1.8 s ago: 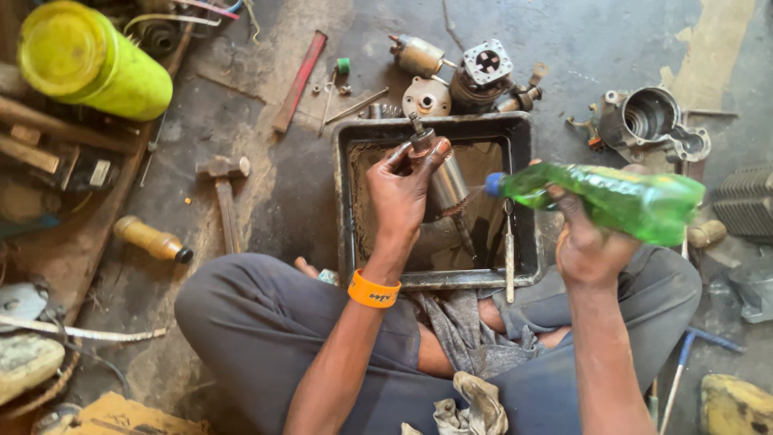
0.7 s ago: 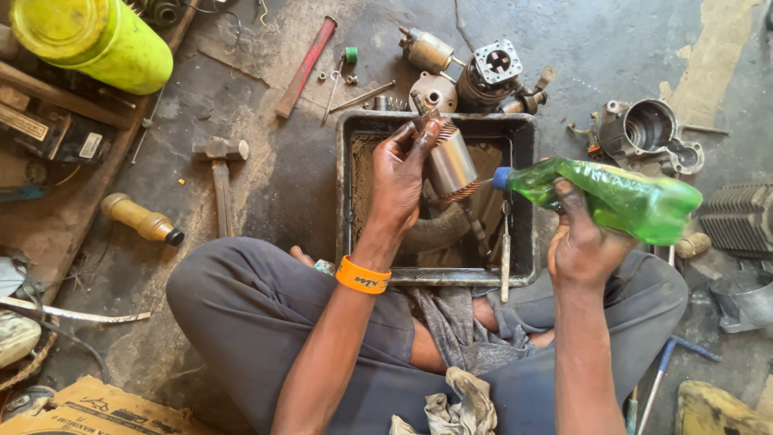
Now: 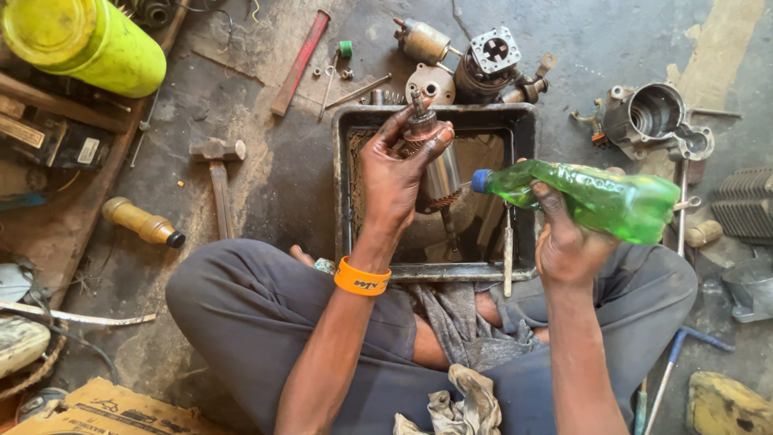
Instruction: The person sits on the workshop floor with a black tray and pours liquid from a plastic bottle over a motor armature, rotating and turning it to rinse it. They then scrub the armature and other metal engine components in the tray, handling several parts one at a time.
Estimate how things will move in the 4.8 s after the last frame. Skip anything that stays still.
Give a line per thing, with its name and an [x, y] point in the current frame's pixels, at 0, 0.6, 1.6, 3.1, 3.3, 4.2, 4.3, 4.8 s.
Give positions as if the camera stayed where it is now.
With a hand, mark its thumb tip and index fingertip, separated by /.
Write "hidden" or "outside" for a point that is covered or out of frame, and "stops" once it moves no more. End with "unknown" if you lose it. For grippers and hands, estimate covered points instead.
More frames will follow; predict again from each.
metal motor armature: [437, 173] [440, 164] [436, 156] [450, 161] [449, 160] [429, 148] stops
green plastic bottle with blue cap: [588, 198] [597, 210] [584, 208] [616, 191] [627, 207] [615, 214] [613, 206] [608, 204]
left hand: [448, 140]/[429, 107] [422, 125]/[414, 103] [421, 115]/[403, 116] [423, 126]/[438, 140] [418, 125]/[433, 139] [404, 110]/[380, 115] [408, 112]/[379, 114] [415, 113]/[374, 107]
right hand: [543, 188]/[583, 167] [549, 196]/[590, 182] [537, 195]/[578, 181] [563, 176]/[628, 155] [580, 195]/[647, 170] [565, 199]/[619, 186] [565, 194]/[617, 180] [561, 195]/[603, 178]

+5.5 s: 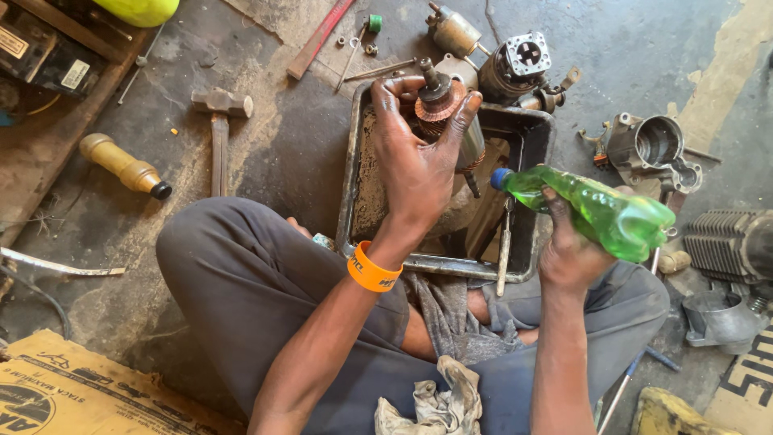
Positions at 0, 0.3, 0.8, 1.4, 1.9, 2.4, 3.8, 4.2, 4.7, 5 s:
metal motor armature: [459, 130] [462, 136] [451, 137] [460, 153] [472, 153] [467, 142] [494, 151] stops
green plastic bottle with blue cap: [592, 210] [592, 216] [619, 211] [615, 203] [609, 230] [641, 233] [670, 193] [679, 196] [689, 187] [690, 185]
left hand: [477, 103]/[424, 84] [462, 98]/[434, 76] [423, 93]/[423, 86] [427, 112]/[447, 126] [433, 124]/[455, 131] [422, 116]/[425, 131] [513, 175]/[505, 129] [514, 177]/[506, 129] [513, 175]/[512, 127] [511, 174]/[519, 127]
right hand: [549, 195]/[591, 193] [557, 203]/[605, 189] [570, 190]/[633, 171] [566, 182]/[612, 177] [573, 215]/[631, 201] [592, 192]/[630, 201] [624, 160]/[667, 158] [617, 157]/[645, 162] [624, 153]/[655, 157] [617, 155]/[649, 163]

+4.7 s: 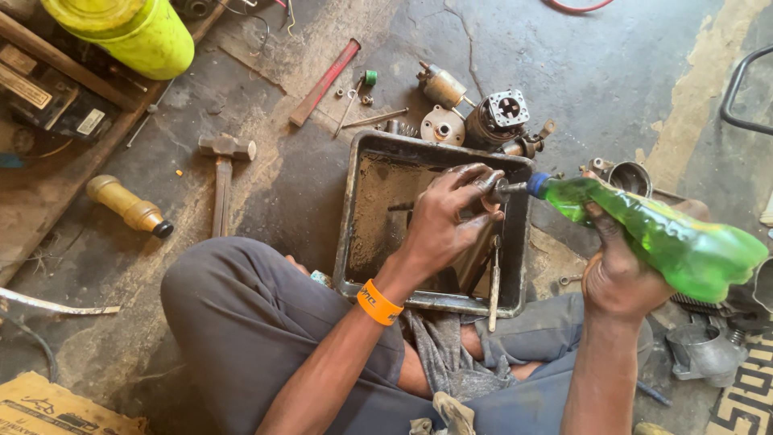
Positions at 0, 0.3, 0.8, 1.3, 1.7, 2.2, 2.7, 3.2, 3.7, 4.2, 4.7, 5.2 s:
metal motor armature: [486, 195] [480, 194] [461, 218] [456, 238] [461, 238] [461, 237] [484, 234] [484, 217] [479, 214] [482, 209] [476, 202] [471, 196]
green plastic bottle with blue cap: [655, 233] [656, 231] [632, 217] [588, 199] [565, 191] [568, 185] [594, 199] [622, 202] [605, 208] [581, 200] [581, 204] [584, 207]
left hand: [500, 218]/[498, 175] [498, 217]/[503, 175] [462, 180]/[454, 177] [438, 189]/[462, 196] [443, 188]/[464, 194] [442, 191]/[463, 199] [478, 202]/[459, 204] [473, 187]/[458, 198] [470, 183]/[450, 188] [468, 178]/[458, 194] [462, 171]/[450, 186] [460, 165]/[438, 172]
right hand: [596, 202]/[624, 206] [591, 203]/[620, 210] [589, 207]/[641, 187] [546, 191]/[588, 171] [529, 181]/[564, 163] [530, 179]/[563, 155] [547, 200]/[585, 180] [581, 192]/[604, 179] [558, 192]/[597, 183] [536, 189]/[576, 181] [542, 194]/[574, 183] [537, 198]/[567, 194]

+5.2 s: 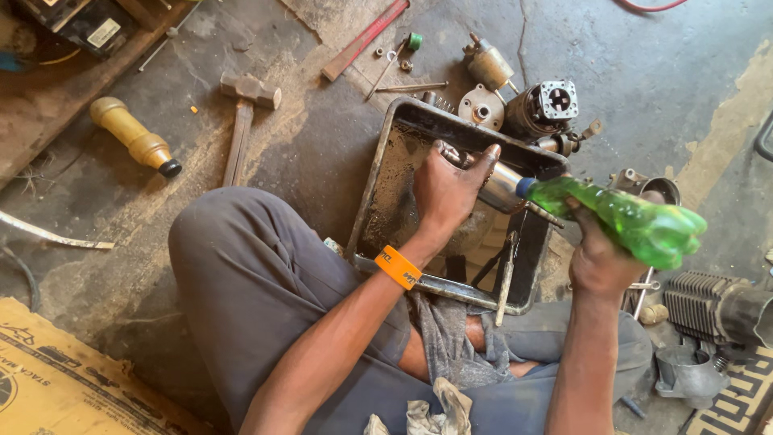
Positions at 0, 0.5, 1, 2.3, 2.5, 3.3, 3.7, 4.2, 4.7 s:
metal motor armature: [500, 186] [497, 185] [498, 187] [496, 188] [497, 185] [489, 182] [490, 177] stops
left hand: [497, 152]/[469, 155] [502, 152]/[466, 148] [505, 156]/[464, 148] [514, 159]/[463, 133] [517, 159]/[467, 131] [507, 152]/[461, 130] [506, 141]/[459, 125] [507, 137]/[461, 119] [505, 131]/[458, 117]
right hand: [572, 199]/[605, 200] [565, 196]/[604, 199] [569, 191]/[614, 193] [570, 196]/[609, 195] [575, 200]/[614, 204] [561, 204]/[591, 210] [570, 204]/[607, 205] [578, 205]/[624, 198] [582, 209]/[635, 192]

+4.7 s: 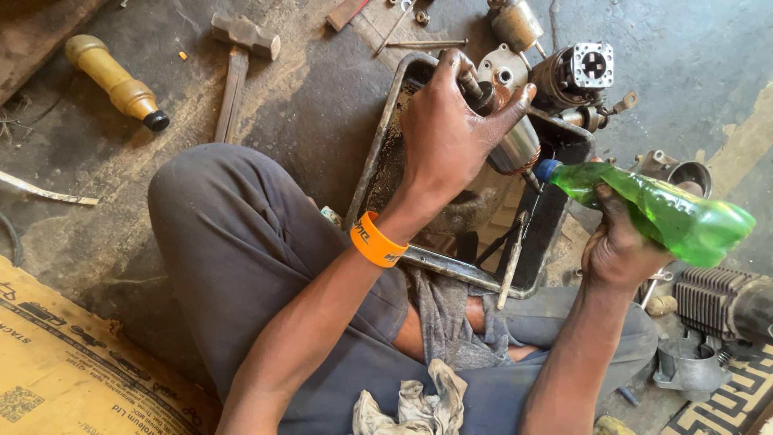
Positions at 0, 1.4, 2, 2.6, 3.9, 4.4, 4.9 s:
metal motor armature: [510, 139] [507, 135] [516, 134] [542, 129] [533, 130] [530, 127] [533, 111]
green plastic bottle with blue cap: [652, 208] [643, 217] [684, 214] [742, 208] [698, 209] [678, 203] [615, 193]
left hand: [530, 92]/[478, 75] [527, 84]/[470, 74] [549, 102]/[498, 70] [581, 112]/[525, 45] [571, 115]/[520, 51] [567, 119]/[519, 62] [570, 122]/[547, 32]
right hand: [605, 188]/[666, 173] [602, 200]/[647, 192] [638, 191]/[702, 177] [679, 179]/[729, 163] [641, 187]/[717, 172] [629, 182]/[684, 166] [598, 187]/[607, 176]

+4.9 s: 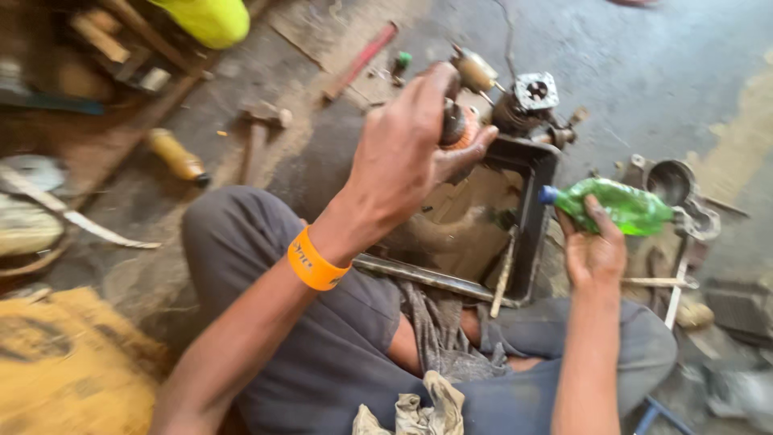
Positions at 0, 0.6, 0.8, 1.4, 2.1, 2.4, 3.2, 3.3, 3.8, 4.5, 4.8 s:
metal motor armature: [459, 130] [443, 136] [444, 132] [440, 171] [449, 171] [449, 169] [445, 163] [446, 164] [442, 163] [433, 154] [415, 153]
green plastic bottle with blue cap: [612, 207] [591, 199] [607, 196] [607, 187] [634, 183] [642, 190] [626, 208] [622, 211] [622, 231] [605, 232] [606, 236]
left hand: [492, 135]/[452, 73] [476, 153]/[441, 63] [474, 143]/[435, 93] [454, 137]/[426, 128] [457, 127]/[429, 116] [458, 124]/[422, 106] [450, 114]/[422, 101] [452, 114]/[421, 99] [446, 112]/[415, 98] [435, 121]/[406, 103] [435, 135]/[410, 118]
right hand: [593, 203]/[601, 192] [575, 196]/[579, 183] [596, 197]/[604, 179] [562, 187]/[607, 166] [588, 183]/[657, 149] [595, 189]/[652, 164] [581, 207]/[620, 190] [580, 212]/[617, 195] [582, 228]/[618, 213] [581, 236]/[596, 224] [587, 235]/[603, 221]

